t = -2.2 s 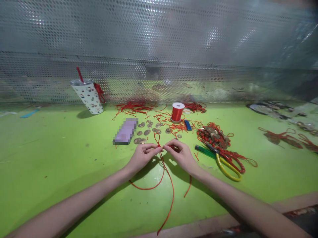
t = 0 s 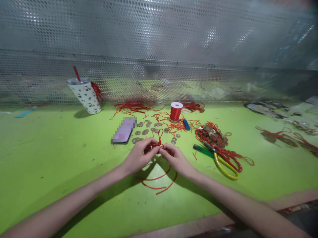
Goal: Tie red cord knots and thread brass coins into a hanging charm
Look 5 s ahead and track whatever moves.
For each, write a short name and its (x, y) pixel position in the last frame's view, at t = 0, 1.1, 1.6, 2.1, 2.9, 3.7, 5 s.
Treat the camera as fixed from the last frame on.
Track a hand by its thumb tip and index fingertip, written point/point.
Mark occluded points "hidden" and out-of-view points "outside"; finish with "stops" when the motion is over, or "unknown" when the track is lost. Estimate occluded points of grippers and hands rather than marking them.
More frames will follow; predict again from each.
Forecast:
red knotted cord with loop: (160, 143) (163, 143) (160, 152) (159, 150) (160, 148) (159, 153) (159, 152)
right hand: (158, 148)/(159, 155) (160, 146)/(164, 153) (163, 146)/(159, 152) (161, 149)/(162, 143) (161, 150)/(161, 143) (162, 151)/(160, 147) (164, 149)/(163, 149)

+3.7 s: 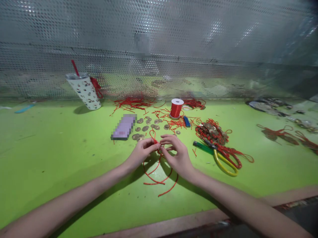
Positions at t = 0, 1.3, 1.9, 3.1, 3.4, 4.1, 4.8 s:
left hand: (162, 144)/(158, 151) (162, 143)/(156, 150) (156, 138)/(150, 144) (155, 139)/(154, 141) (161, 147)/(160, 144) (159, 141)/(159, 143) (161, 142)/(160, 144)
right hand: (161, 147)/(160, 144) (164, 146)/(163, 146) (181, 140)/(176, 138) (160, 141)/(163, 146) (160, 143)/(162, 146) (164, 138)/(166, 142) (166, 137)/(168, 141)

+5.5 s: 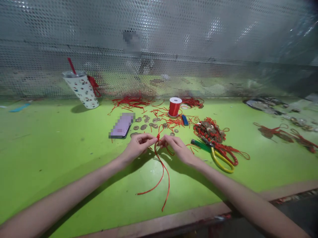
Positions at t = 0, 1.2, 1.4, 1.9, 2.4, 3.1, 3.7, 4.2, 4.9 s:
red knotted cord with loop: (157, 145) (161, 136) (161, 140) (162, 157) (161, 155) (160, 152) (158, 154) (163, 150) (157, 154)
left hand: (160, 140)/(157, 144) (160, 145)/(162, 152) (159, 156)/(161, 163) (165, 216)/(157, 215) (161, 146)/(159, 145) (159, 145)/(160, 147) (160, 145)/(157, 148) (168, 172)/(165, 173) (157, 144)/(158, 143)
right hand: (162, 138)/(160, 148) (164, 119)/(168, 123) (164, 120)/(167, 124) (158, 136)/(160, 141) (158, 139)/(160, 145) (160, 142)/(161, 139) (156, 146)/(159, 148) (159, 142)/(163, 144) (156, 151)/(157, 143)

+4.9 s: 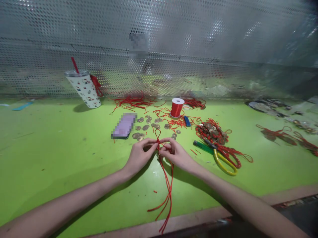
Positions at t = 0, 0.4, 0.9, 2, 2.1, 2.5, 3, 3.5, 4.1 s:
right hand: (159, 151)/(159, 144) (162, 146)/(162, 141) (161, 146)/(162, 143) (162, 146)/(162, 147) (162, 147)/(162, 149) (162, 148)/(164, 150) (158, 148)/(161, 148) (159, 144)/(162, 149) (158, 146)/(159, 148)

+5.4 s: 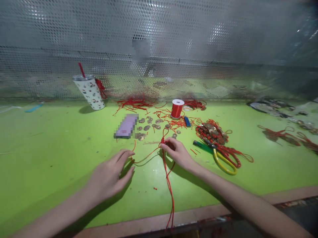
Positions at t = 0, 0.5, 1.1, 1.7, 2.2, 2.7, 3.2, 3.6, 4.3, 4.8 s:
left hand: (133, 168)/(135, 157) (165, 151)/(163, 149) (164, 148)/(161, 151) (162, 145)/(160, 146) (162, 145)/(158, 149) (162, 142)/(158, 148) (163, 143)/(159, 148) (163, 144)/(159, 148) (165, 147)/(159, 151) (163, 145)/(162, 147)
right hand: (160, 144)/(163, 149) (161, 145)/(161, 148) (161, 144)/(162, 145) (167, 138)/(167, 140) (164, 141)/(166, 144) (165, 141)/(169, 145) (167, 139)/(171, 143) (168, 139)/(171, 143) (162, 144)/(162, 146) (164, 141)/(165, 140)

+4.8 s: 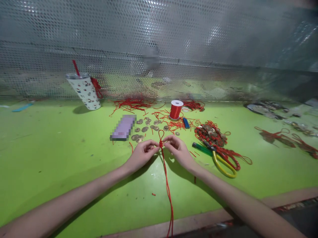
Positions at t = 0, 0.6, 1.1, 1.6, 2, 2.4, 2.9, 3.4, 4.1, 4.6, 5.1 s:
red knotted cord with loop: (162, 152) (162, 152) (161, 152) (161, 152) (160, 151) (161, 153) (157, 150) (153, 145) (163, 154) (162, 151) (163, 154)
left hand: (162, 148)/(161, 149) (161, 147)/(159, 149) (160, 146)/(159, 149) (159, 146)/(159, 149) (159, 144)/(157, 148) (162, 148)/(157, 150) (159, 144)/(153, 145) (155, 138)/(151, 141) (166, 150)/(162, 151) (165, 160)/(157, 170) (155, 211)/(150, 223)
right hand: (163, 143)/(163, 143) (161, 146)/(162, 144) (160, 146)/(162, 149) (160, 145)/(161, 149) (161, 143)/(162, 146) (160, 145)/(161, 147) (159, 150)/(160, 155) (151, 184)/(155, 190) (160, 144)/(160, 144) (164, 137)/(165, 141) (165, 136)/(167, 140)

